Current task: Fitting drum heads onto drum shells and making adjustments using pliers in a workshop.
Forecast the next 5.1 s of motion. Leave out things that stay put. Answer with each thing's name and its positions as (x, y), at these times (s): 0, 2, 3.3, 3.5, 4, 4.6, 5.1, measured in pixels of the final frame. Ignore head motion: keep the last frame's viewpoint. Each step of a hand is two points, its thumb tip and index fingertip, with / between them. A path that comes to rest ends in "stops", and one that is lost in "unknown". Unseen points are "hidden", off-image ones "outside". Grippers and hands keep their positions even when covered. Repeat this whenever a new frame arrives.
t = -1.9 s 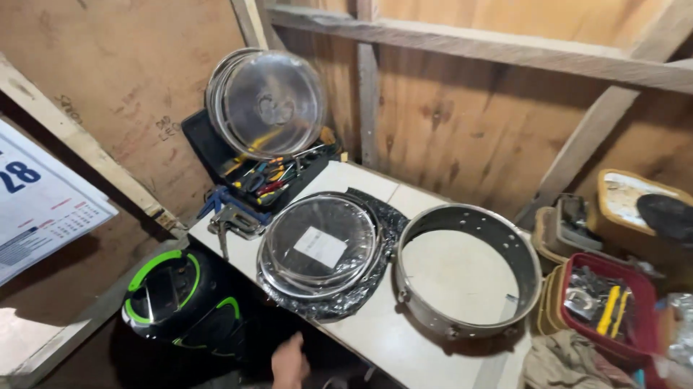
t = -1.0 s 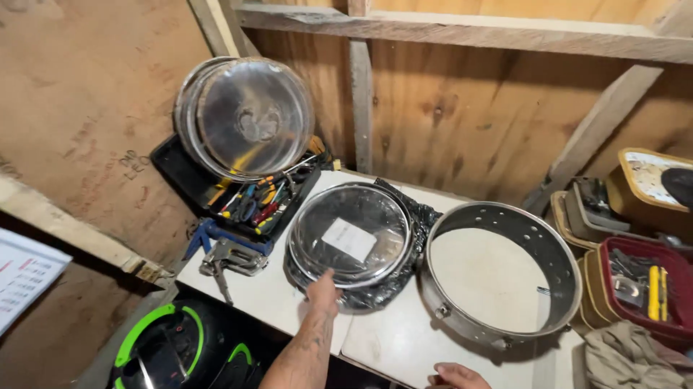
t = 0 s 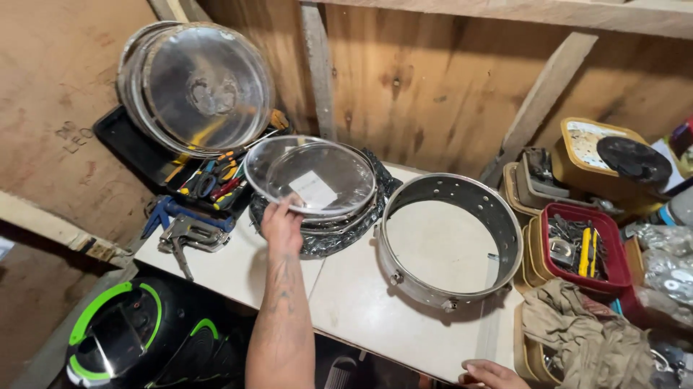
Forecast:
clear drum head with silver rim: (311, 175) (447, 241) (388, 282) (374, 270) (297, 266) (356, 205) (356, 200)
beige cloth rag: (585, 337) (585, 337) (585, 337) (567, 328) (620, 291) (618, 308) (468, 324)
left hand: (289, 200)/(286, 198) (332, 306)/(351, 316) (321, 329)/(320, 318) (313, 317)/(315, 304) (246, 317)/(247, 308) (329, 226)/(331, 228) (448, 290)/(460, 302)
right hand: (468, 366)/(461, 365) (494, 323)/(484, 278) (524, 376)/(524, 348) (599, 378)/(564, 336) (685, 306)/(686, 262) outside (588, 319)/(559, 306)

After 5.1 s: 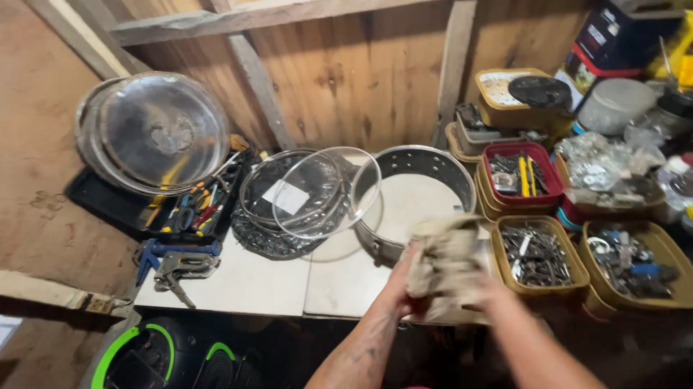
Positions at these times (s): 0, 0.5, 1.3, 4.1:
clear drum head with silver rim: (327, 192) (327, 192) (327, 192) (374, 234)
beige cloth rag: (447, 268) (435, 250) (543, 243) hidden
left hand: (420, 242)/(433, 250) (436, 239)/(430, 245) (478, 297)/(466, 253) (193, 173)/(199, 162)
right hand: (539, 229)/(516, 228) (447, 255)/(436, 265) (558, 255)/(565, 220) (421, 265)/(425, 253)

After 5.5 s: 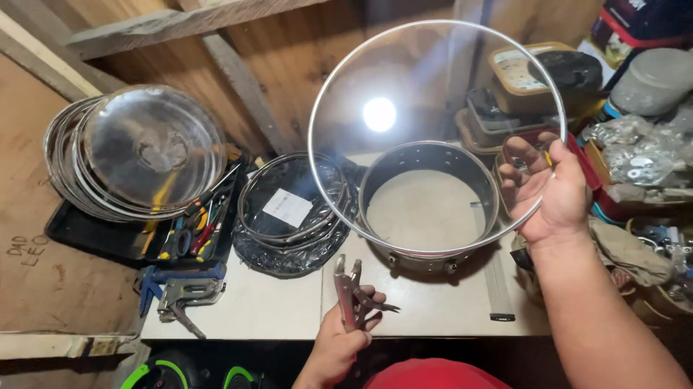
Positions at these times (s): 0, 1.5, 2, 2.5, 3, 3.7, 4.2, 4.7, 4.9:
clear drum head with silver rim: (436, 138) (394, 217) (394, 217) (394, 217) (394, 217) (394, 217) (393, 218) (369, 221) (360, 229)
silver locking pliers: (351, 294) (292, 261) (265, 262) (252, 265) (253, 262) (275, 253) (296, 304) (308, 288) (307, 285)
left hand: (367, 340)/(372, 290) (321, 251)/(317, 237) (278, 253)/(285, 240) (263, 253)/(264, 247) (264, 256)/(273, 245) (285, 248)/(289, 239) (294, 310)/(292, 304) (305, 308)/(323, 280) (301, 302)/(326, 280)
right hand: (554, 144)/(546, 141) (373, 264)/(377, 298) (341, 272)/(339, 296) (322, 287)/(320, 299) (319, 291)/(319, 297) (346, 267)/(343, 307) (411, 280)/(408, 292) (381, 267)/(367, 272) (384, 277)/(367, 282)

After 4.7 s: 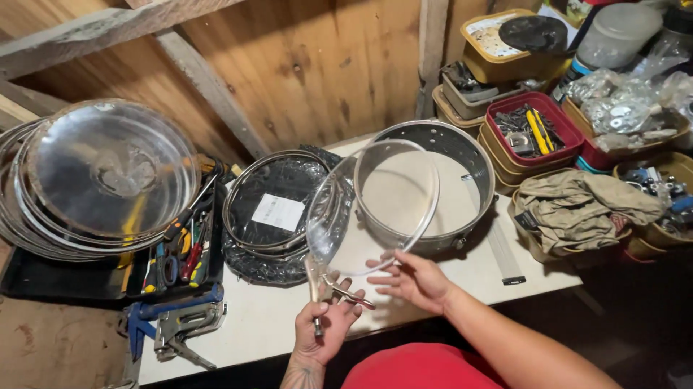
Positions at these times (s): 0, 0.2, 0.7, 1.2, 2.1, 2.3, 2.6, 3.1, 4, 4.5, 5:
clear drum head with silver rim: (372, 207) (365, 218) (347, 239) (330, 229) (371, 109) (374, 102) (372, 102) (370, 104) (375, 194) (367, 192) (359, 195)
silver locking pliers: (325, 287) (324, 284) (283, 307) (230, 280) (345, 291) (346, 289) (345, 288) (344, 287) (315, 295) (303, 301) (275, 283)
left hand: (327, 308)/(338, 276) (322, 303)/(341, 275) (267, 320)/(295, 294) (226, 305)/(243, 261) (349, 338)/(352, 280) (348, 335)/(356, 287) (345, 332)/(354, 282) (344, 329)/(352, 276) (329, 322)/(331, 287) (322, 310)/(319, 287) (296, 272)/(304, 262)
right hand: (395, 251)/(382, 259) (401, 261)/(383, 269) (399, 187)/(401, 202) (384, 192)/(373, 186) (416, 205)/(414, 159) (422, 209)/(420, 159) (424, 210)/(421, 159) (425, 210)/(420, 162) (401, 231)/(402, 207) (407, 223)/(409, 220) (326, 325)/(317, 318)

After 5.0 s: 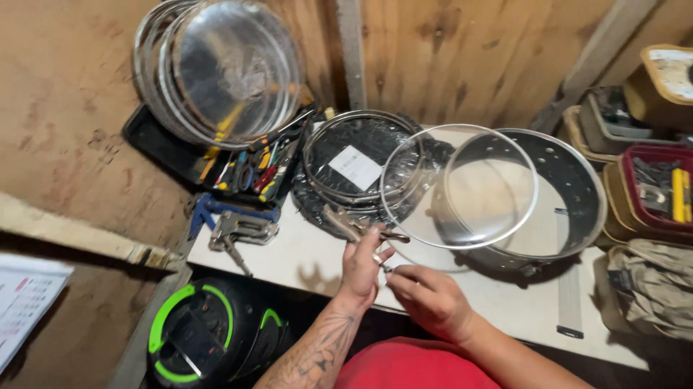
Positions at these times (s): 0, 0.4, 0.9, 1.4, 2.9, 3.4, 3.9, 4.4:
clear drum head with silver rim: (459, 186) (459, 186) (459, 186) (459, 186) (537, 81) (536, 81) (533, 80) (559, 159)
silver locking pliers: (355, 231) (331, 240) (324, 243) (359, 262) (437, 256) (437, 254) (437, 256) (413, 249)
left hand: (374, 231)/(381, 225) (353, 226)/(352, 227) (351, 229)/(337, 227) (364, 256)/(365, 258) (426, 290)/(442, 238) (425, 286)/(443, 238) (424, 287)/(443, 239) (413, 284)/(418, 239)
right hand: (394, 289)/(389, 280) (379, 267)/(371, 265) (372, 260)/(378, 264) (523, 213)/(550, 205) (666, 168)/(636, 165) (666, 167)/(638, 165) (664, 167)/(634, 165) (618, 154)/(612, 160)

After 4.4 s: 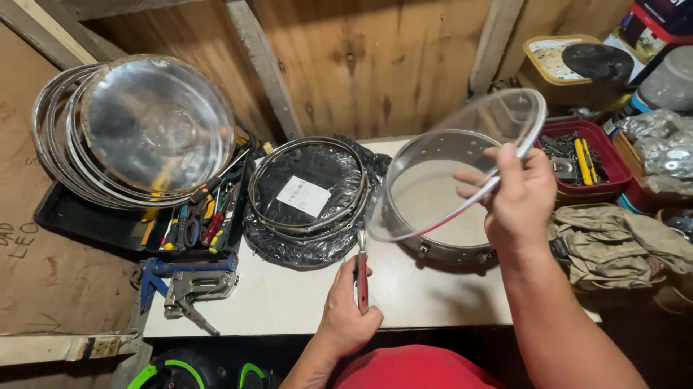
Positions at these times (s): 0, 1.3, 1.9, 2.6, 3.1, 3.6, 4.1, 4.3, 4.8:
clear drum head with silver rim: (456, 165) (407, 164) (444, 122) (456, 138) (450, 135) (448, 139) (437, 158) (435, 173) (413, 194)
silver locking pliers: (362, 272) (300, 282) (352, 285) (359, 280) (357, 278) (357, 279) (355, 278) stops
left hand: (369, 307)/(365, 260) (278, 303)/(308, 268) (350, 325)/(354, 273) (358, 319)/(361, 270) (356, 316)/(354, 265) (355, 317)/(356, 267) (355, 315)/(353, 266) (355, 315)/(356, 266) (354, 312)/(356, 293)
right hand: (507, 147)/(507, 153) (502, 155)/(491, 156) (574, 128)/(552, 126) (617, 153)/(593, 139) (609, 158)/(588, 144) (607, 158)/(585, 144) (603, 179)/(581, 170) (596, 200)/(576, 181) (571, 223)/(552, 199)

